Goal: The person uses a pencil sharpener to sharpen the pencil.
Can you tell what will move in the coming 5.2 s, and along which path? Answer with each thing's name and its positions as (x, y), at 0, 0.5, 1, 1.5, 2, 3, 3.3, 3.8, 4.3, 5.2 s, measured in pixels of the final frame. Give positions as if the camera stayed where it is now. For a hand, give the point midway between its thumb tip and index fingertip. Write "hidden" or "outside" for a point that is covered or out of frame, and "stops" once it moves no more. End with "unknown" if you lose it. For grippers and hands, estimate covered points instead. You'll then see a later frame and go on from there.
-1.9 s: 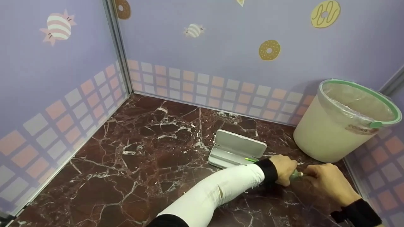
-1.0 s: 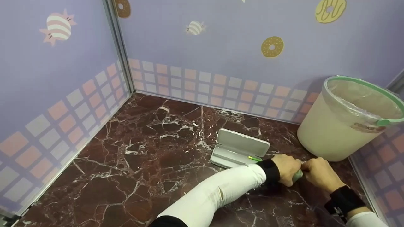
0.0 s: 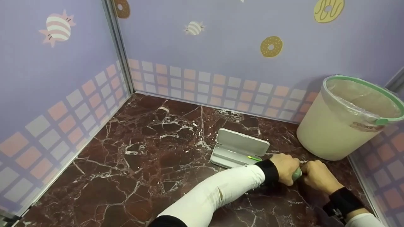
right hand: (304, 175) (301, 179) (301, 182) (302, 184) (304, 173) (302, 168) (304, 171) (300, 182) (300, 187) (304, 179)

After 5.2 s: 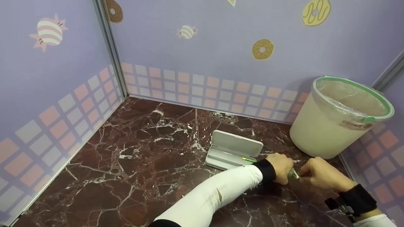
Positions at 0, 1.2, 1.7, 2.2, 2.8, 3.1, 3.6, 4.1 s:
right hand: (297, 178) (293, 168) (296, 172) (292, 179) (294, 184) (294, 185) (296, 177) (298, 173)

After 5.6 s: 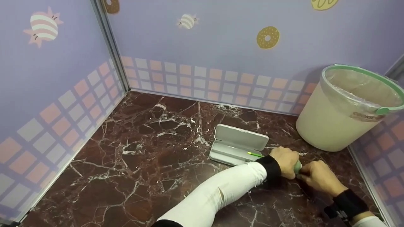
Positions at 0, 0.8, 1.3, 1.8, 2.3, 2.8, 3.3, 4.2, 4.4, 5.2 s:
right hand: (296, 175) (302, 170) (304, 168) (305, 167) (302, 159) (304, 167) (301, 173) (303, 178) (303, 174) (304, 169)

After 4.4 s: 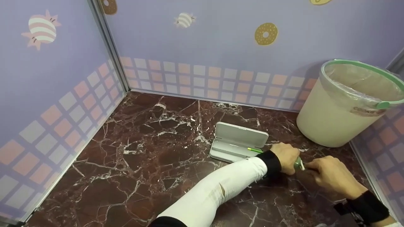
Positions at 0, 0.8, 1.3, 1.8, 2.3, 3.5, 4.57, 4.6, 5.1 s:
right hand: (304, 170) (305, 165) (305, 159) (303, 164) (299, 171) (304, 165) (302, 166) (302, 166) (298, 172)

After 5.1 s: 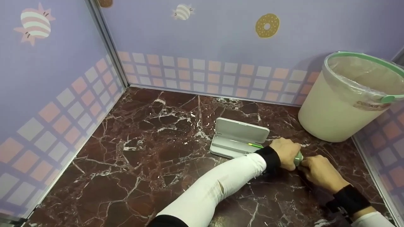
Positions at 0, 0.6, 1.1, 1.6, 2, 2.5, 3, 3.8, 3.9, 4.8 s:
right hand: (299, 167) (302, 166) (307, 157) (304, 154) (302, 152) (304, 159) (300, 167) (304, 159) (304, 154) (305, 166)

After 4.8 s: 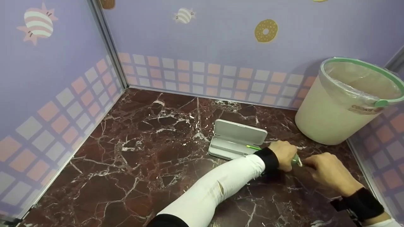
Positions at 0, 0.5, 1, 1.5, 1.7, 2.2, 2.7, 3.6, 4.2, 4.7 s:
right hand: (302, 168) (300, 156) (302, 161) (296, 168) (296, 170) (301, 171) (298, 150) (296, 170) (296, 167) (291, 167)

